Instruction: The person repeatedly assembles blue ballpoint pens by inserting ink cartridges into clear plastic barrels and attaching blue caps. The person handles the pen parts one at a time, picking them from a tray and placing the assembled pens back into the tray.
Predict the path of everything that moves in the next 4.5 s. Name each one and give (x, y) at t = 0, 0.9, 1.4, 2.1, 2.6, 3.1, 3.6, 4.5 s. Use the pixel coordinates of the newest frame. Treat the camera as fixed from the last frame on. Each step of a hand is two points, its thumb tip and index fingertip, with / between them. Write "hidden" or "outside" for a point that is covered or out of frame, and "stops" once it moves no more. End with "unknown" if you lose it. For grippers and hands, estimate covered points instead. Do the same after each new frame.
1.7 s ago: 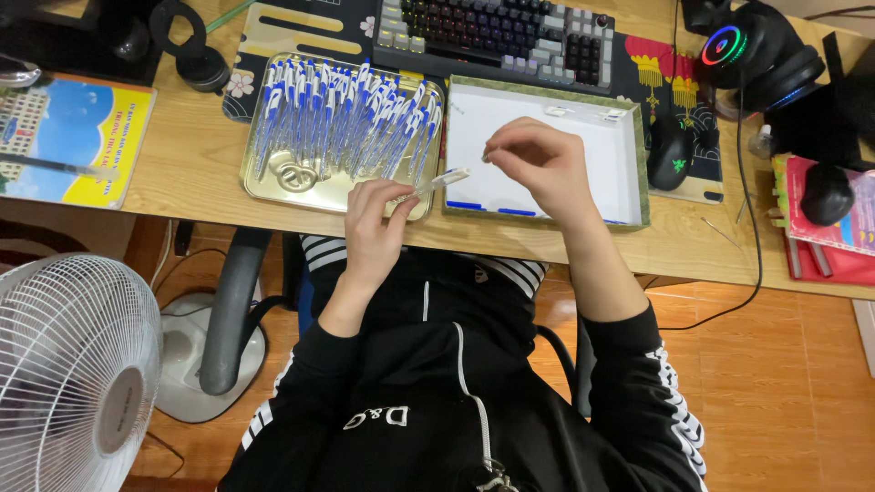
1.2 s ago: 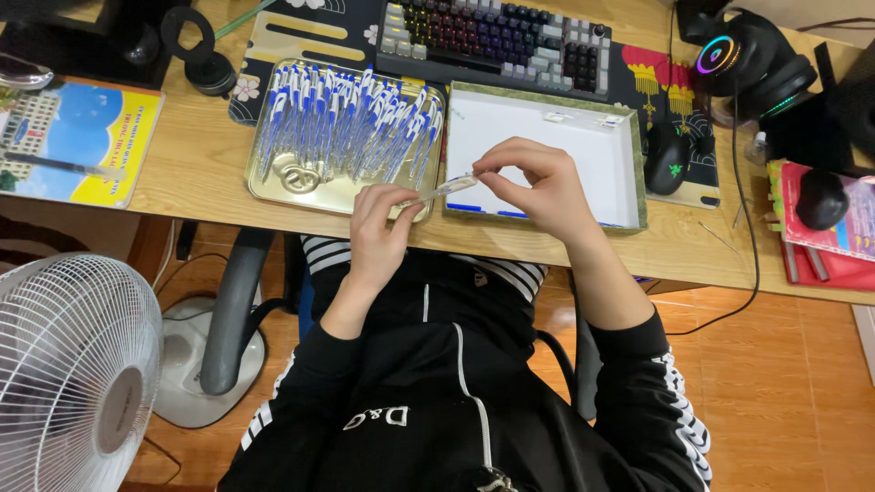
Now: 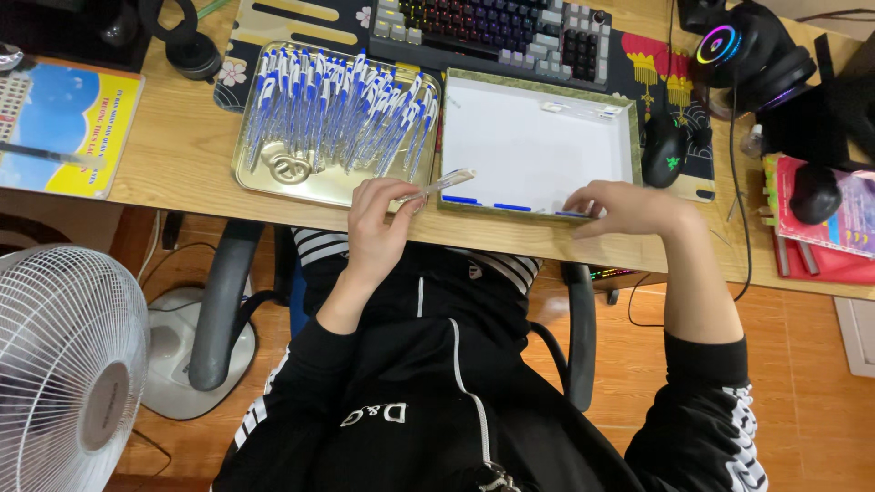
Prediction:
clear pen barrel with white clip: (435, 186) (438, 187) (444, 193) (439, 195) (432, 180) (417, 173) (424, 176) (436, 184)
blue ink cartridge: (580, 213) (602, 185) (525, 185) (447, 192) (432, 180) (414, 175) (421, 178) (434, 186)
blue pen cap: (459, 200) (459, 200) (459, 200) (459, 200) (459, 200) (459, 200) (457, 190) (492, 172)
left hand: (422, 197)/(418, 191) (423, 198)/(422, 191) (425, 198)/(425, 192) (427, 197)/(430, 193) (415, 191)/(412, 185) (406, 186)/(401, 178) (412, 192)/(406, 183) (415, 193)/(416, 186)
right hand: (574, 241)/(572, 209) (586, 182)/(581, 168) (532, 184)/(520, 181) (478, 184)/(477, 162) (539, 129)/(533, 131) (452, 206)/(456, 195) (465, 216)/(457, 198) (507, 171)/(495, 168)

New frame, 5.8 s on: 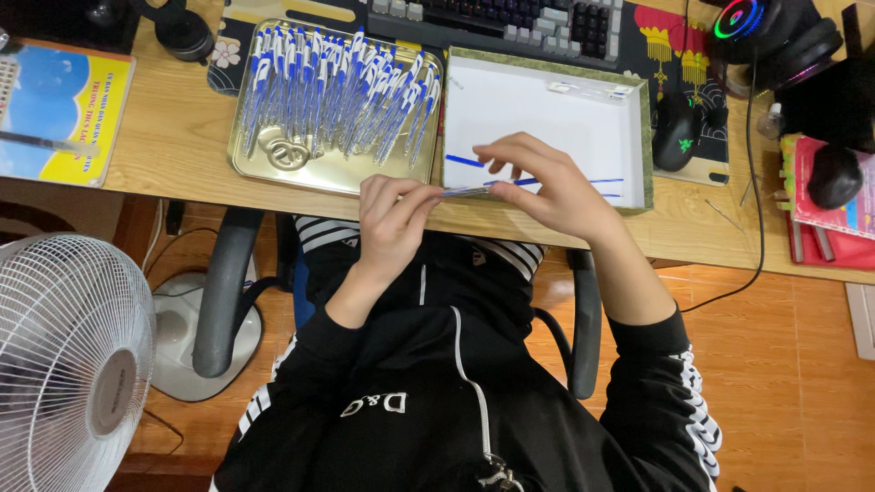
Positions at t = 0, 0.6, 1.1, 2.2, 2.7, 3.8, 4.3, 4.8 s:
clear pen barrel with white clip: (448, 193) (457, 193) (479, 199) (469, 202) (474, 204) hidden hidden hidden
clear pen barrel with white clip: (576, 90) (576, 90) (576, 90) (576, 90) (576, 90) (576, 90) (576, 90) (575, 122)
blue pen cap: (489, 187) (488, 193) (521, 201) (510, 202) (513, 201) hidden hidden hidden
left hand: (437, 193)/(439, 188) (446, 197)/(448, 189) (445, 203)/(447, 188) (441, 204)/(440, 194) (449, 210)/(447, 200) (364, 128)/(362, 116) (408, 161)/(415, 154) (405, 163)/(412, 157)
right hand: (489, 188)/(476, 151) (477, 202)/(480, 186) (493, 210)/(498, 188) (490, 210)/(495, 194) (481, 222)/(526, 147) (544, 168)/(539, 165) (594, 118)/(594, 106) (591, 129)/(593, 121)

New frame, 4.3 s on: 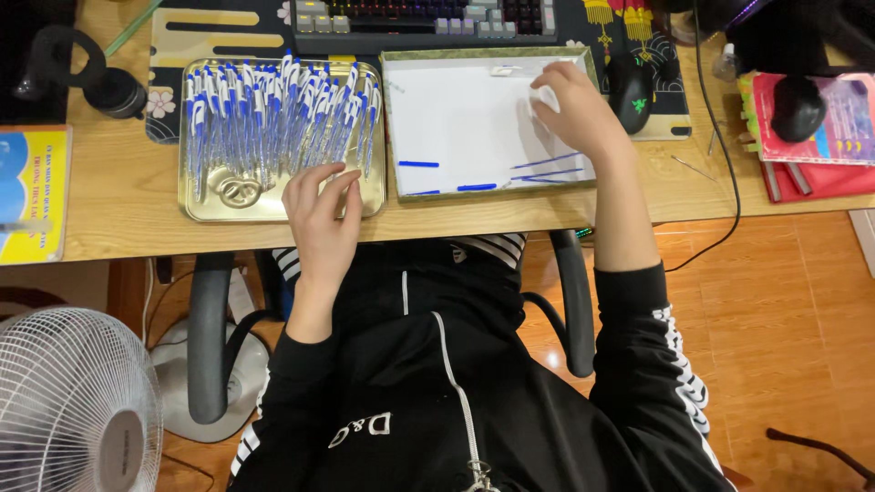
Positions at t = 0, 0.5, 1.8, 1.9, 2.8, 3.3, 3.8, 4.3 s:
clear pen barrel with white clip: (520, 71) (524, 107) (350, 221) (352, 222) (357, 219) (359, 218) (370, 230) (365, 231)
left hand: (353, 184)/(358, 176) (348, 188)/(353, 180) (353, 209)/(356, 210) (354, 210)/(356, 208) (359, 207)/(361, 208) (366, 211)/(367, 203) (400, 232)/(384, 221) (398, 230)/(384, 212)
right hand: (536, 103)/(535, 90) (542, 112)/(541, 103) (391, 91)/(392, 81) (391, 91)/(387, 79) (422, 88)/(421, 91) (416, 73)/(416, 74) (380, 218)/(371, 215) (473, 157)/(465, 150)

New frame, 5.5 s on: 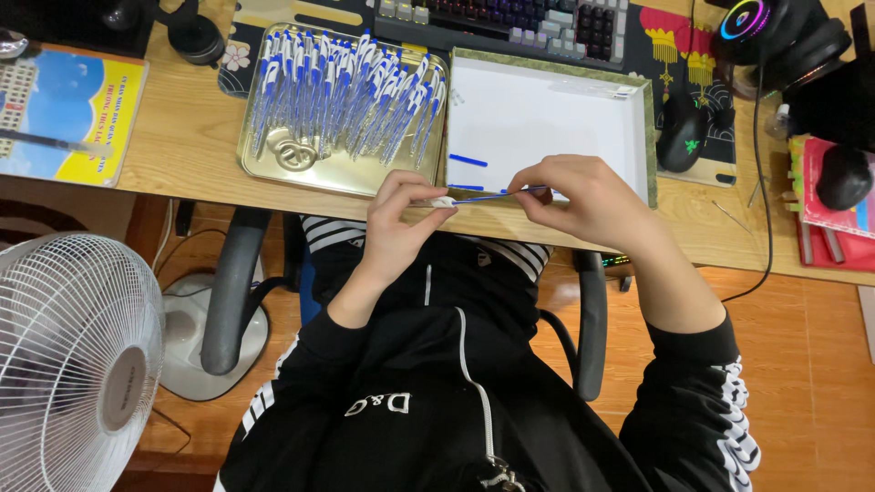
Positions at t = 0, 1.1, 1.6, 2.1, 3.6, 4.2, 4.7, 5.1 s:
clear pen barrel with white clip: (427, 204) (418, 194) (424, 198) (430, 199) (468, 187) (470, 197) stops
blue pen cap: (468, 160) (464, 187) (455, 193) (452, 197) (504, 183) (505, 200) stops
left hand: (454, 208)/(445, 190) (440, 192)/(432, 180) (441, 195)/(437, 184) stops
right hand: (519, 195)/(508, 189) (474, 188)/(467, 183) (475, 190)/(470, 191) (468, 195)/(462, 199) (512, 185)/(515, 173) (497, 202)/(498, 191) (538, 214)/(559, 131) (500, 199)/(510, 187)

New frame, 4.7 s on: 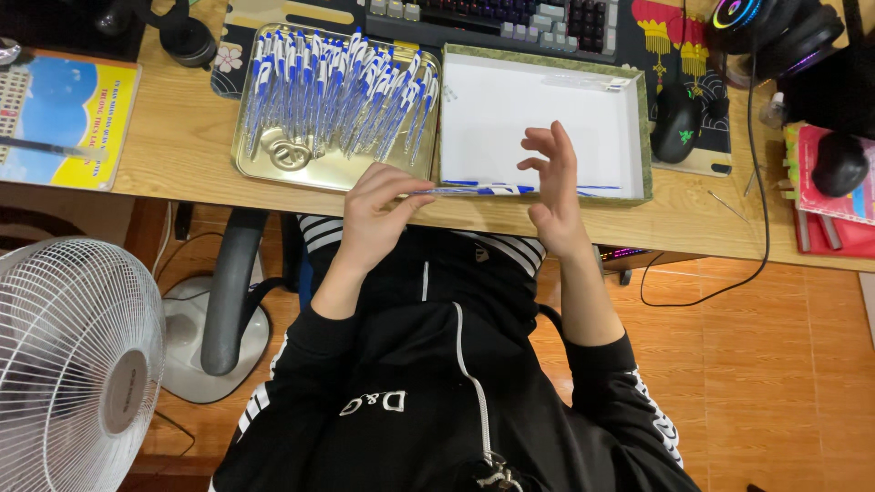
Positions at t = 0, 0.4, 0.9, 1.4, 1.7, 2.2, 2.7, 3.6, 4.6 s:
clear pen barrel with white clip: (469, 190) (468, 193) (458, 196) (475, 201) (467, 200) (463, 168) (407, 137) hidden hidden
clear pen barrel with white clip: (603, 85) (603, 85) (603, 85) (603, 85) (603, 85) (603, 85) (603, 85) (602, 82) (425, 156)
blue pen cap: (509, 190) (506, 192) (493, 199) (512, 203) (502, 201) (500, 156) (437, 118) hidden hidden
left hand: (434, 196)/(432, 185) (438, 197)/(435, 187) (437, 196)/(433, 189) (446, 202)/(443, 193) (447, 202)/(444, 193) (429, 188)/(425, 182) (381, 156)/(374, 146) (370, 133)/(365, 118) (410, 166)/(413, 155)
right hand: (533, 208)/(553, 123) (496, 193)/(505, 181) (488, 200)/(489, 190) (570, 214)/(600, 126) (484, 202)/(492, 189) (522, 179)/(527, 163) (533, 170)/(536, 152) (597, 99)/(597, 82) (452, 97)/(444, 104)

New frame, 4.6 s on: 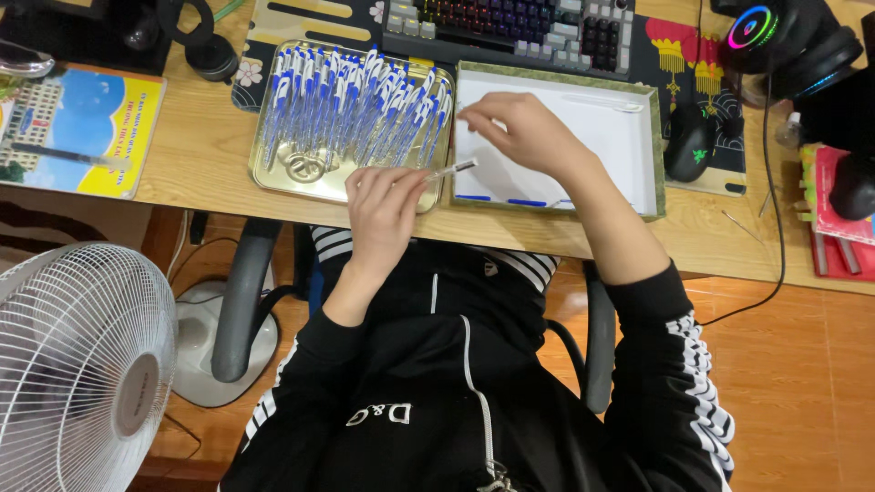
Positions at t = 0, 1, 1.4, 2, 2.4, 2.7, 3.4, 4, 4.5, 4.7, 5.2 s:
clear pen barrel with white clip: (440, 174) (427, 168) (436, 170) (429, 174) (426, 172) (427, 172) (451, 194) (457, 203) (447, 197) (437, 188) (437, 185)
blue ink cartridge: hidden hidden hidden (589, 203) (598, 207) (605, 209) (642, 145) (549, 165) (479, 184) (438, 188) (436, 186)
left hand: (424, 182)/(427, 171) (420, 181)/(420, 169) (423, 184)/(425, 173) (423, 185)/(422, 173) (421, 184)/(420, 172) (421, 184)/(421, 174) (446, 201)/(445, 193) (451, 208)/(449, 201) (446, 204)/(443, 193) (437, 197)/(433, 187) (438, 194)/(431, 186)
right hand: (467, 115)/(460, 122) (509, 110)/(500, 106) (474, 149)/(469, 140) (578, 213)/(594, 200) (595, 228)/(597, 210) (603, 219)/(598, 208) (641, 142)/(673, 110) (557, 162)/(578, 140) (484, 209)/(486, 139) (484, 206)/(486, 190) (486, 214)/(482, 196)

